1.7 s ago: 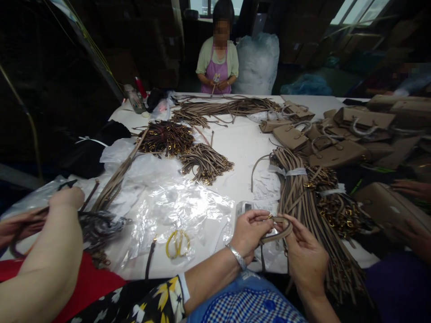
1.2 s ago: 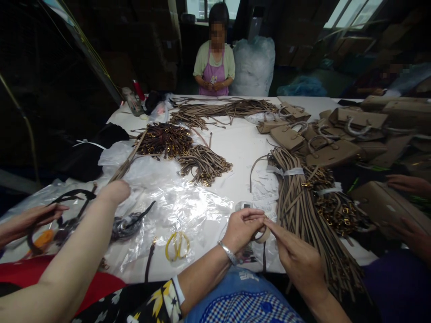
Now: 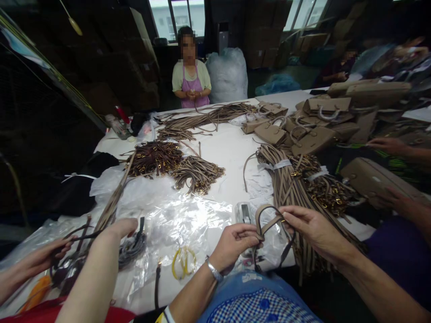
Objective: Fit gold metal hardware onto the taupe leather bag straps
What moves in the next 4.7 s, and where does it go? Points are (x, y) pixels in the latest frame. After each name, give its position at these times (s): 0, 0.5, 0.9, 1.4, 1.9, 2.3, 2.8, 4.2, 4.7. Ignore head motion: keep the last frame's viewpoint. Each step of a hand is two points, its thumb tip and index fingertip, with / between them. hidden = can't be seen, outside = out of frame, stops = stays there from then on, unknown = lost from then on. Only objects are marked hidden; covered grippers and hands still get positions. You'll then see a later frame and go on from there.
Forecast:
long taupe leather strap: (273, 214) (271, 232) (259, 252) (258, 240) (245, 240) (237, 239) (224, 231) (185, 220) (179, 221)
short taupe strap with gold buckle: (256, 244) (253, 239) (246, 248) (224, 230) (214, 228) (207, 230) (195, 226) (164, 218) (153, 219)
left hand: (261, 239)/(260, 234) (254, 235)/(258, 232) (256, 244)/(258, 242) (223, 220)/(224, 228) (213, 217)/(212, 229) (205, 219)/(205, 231) (191, 216)/(194, 218) (171, 211)/(169, 209) (162, 215)/(157, 212)
right hand: (282, 215)/(274, 211) (277, 227)/(262, 211) (257, 247)/(243, 225) (268, 245)/(253, 239) (255, 236)/(249, 245) (245, 234)/(246, 252) (225, 228)/(232, 245) (173, 201)/(172, 203) (159, 205)/(159, 211)

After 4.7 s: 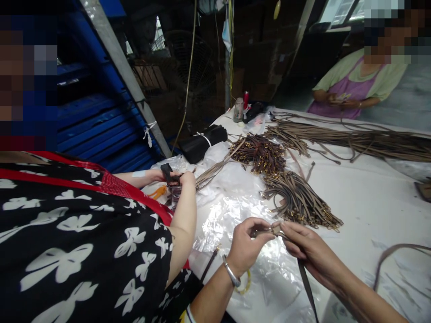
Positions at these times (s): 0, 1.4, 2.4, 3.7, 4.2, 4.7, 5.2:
long taupe leather strap: (302, 269) (354, 252) outside hidden hidden outside outside
short taupe strap with gold buckle: (263, 231) (274, 228) (333, 249) hidden hidden hidden hidden
short taupe strap with gold buckle: hidden hidden hidden hidden hidden (340, 205) (411, 313)
left hand: (275, 236)/(271, 227) (286, 235)/(283, 225) (367, 272)/(339, 236) unknown
right hand: (281, 225)/(272, 228) (362, 271)/(342, 250) (385, 253)/(353, 240) unknown

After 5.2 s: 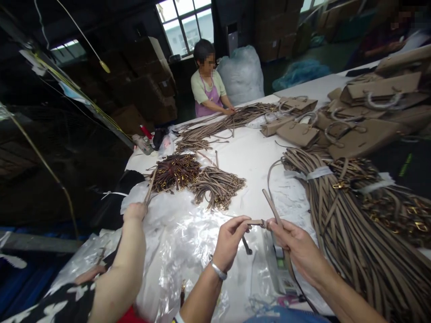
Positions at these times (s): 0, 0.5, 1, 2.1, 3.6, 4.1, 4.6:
long taupe leather strap: (286, 251) (314, 284) (318, 294) (304, 309) (349, 307) (343, 321) (354, 309)
short taupe strap with gold buckle: (249, 223) (250, 252) (276, 261) (264, 303) (303, 313) (303, 315) (306, 318)
left hand: (248, 223)/(252, 220) (247, 243)/(247, 238) (255, 257)/(262, 268) (260, 269)/(265, 257) (309, 307)/(303, 297) (311, 311)/(301, 299) outside/(309, 298)
right hand: (271, 223)/(264, 224) (292, 246)/(281, 236) (298, 274)/(295, 286) (300, 295)/(291, 314) (322, 298)/(309, 283) (312, 314)/(304, 308) (318, 310)/(317, 302)

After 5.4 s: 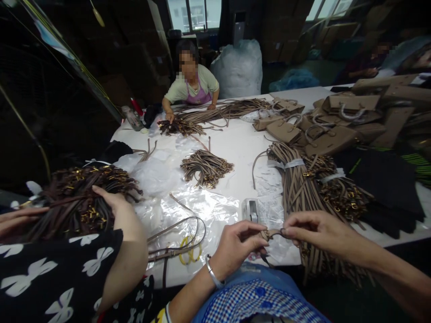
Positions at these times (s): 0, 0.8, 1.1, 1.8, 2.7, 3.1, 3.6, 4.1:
long taupe leather strap: (281, 232) (273, 245) (276, 245) (273, 239) (274, 248) (272, 237) (274, 224) (276, 223)
short taupe strap with gold buckle: (264, 239) (262, 248) (261, 245) (263, 240) (263, 251) (257, 242) (258, 232) (251, 231)
left hand: (270, 242)/(266, 231) (281, 258)/(277, 244) (275, 250)/(273, 240) (270, 240)/(264, 235) (276, 258)/(277, 248) (274, 248)/(269, 238) (265, 236)/(269, 224) (249, 229)/(247, 233)

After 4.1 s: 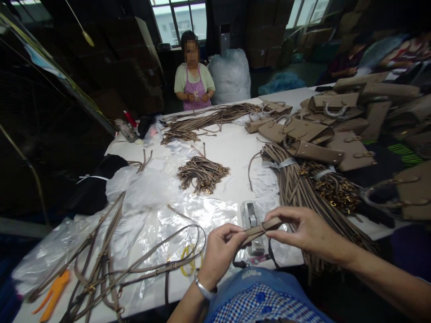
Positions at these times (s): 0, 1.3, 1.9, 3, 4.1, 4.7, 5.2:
long taupe leather strap: (271, 224) (248, 236) (248, 242) (233, 245) (254, 243) (252, 242) (246, 246)
short taupe strap with gold buckle: (248, 235) (221, 234) (222, 246) (219, 239) (219, 236) (228, 240) (227, 247)
left hand: (245, 233)/(244, 237) (212, 252)/(218, 245) (217, 257)/(214, 246) (220, 233)/(224, 240) (197, 229)/(202, 229) (236, 245)/(238, 231) (241, 253)/(238, 243)
right hand: (268, 233)/(265, 225) (238, 234)/(247, 249) (244, 241)/(252, 256) (222, 238)/(233, 259) (246, 250)/(238, 242) (250, 237)/(252, 242) (242, 243)/(239, 239)

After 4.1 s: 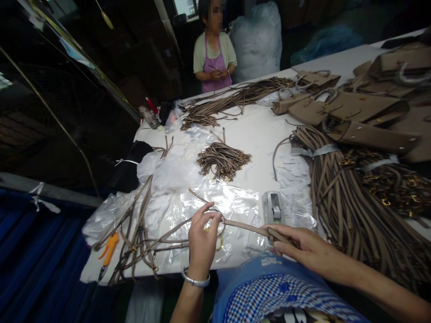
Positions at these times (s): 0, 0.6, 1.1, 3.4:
long taupe leather strap: (283, 238) (280, 236) (273, 240) (339, 188)
short taupe strap with gold buckle: (242, 225) (252, 231) (251, 237) hidden
left hand: (220, 216)/(225, 216) (262, 237)/(263, 223) (267, 246)/(263, 235) (231, 167)/(229, 165)
right hand: (273, 244)/(262, 233) (278, 232)/(279, 236) (269, 237)/(265, 231) (334, 180)/(339, 183)

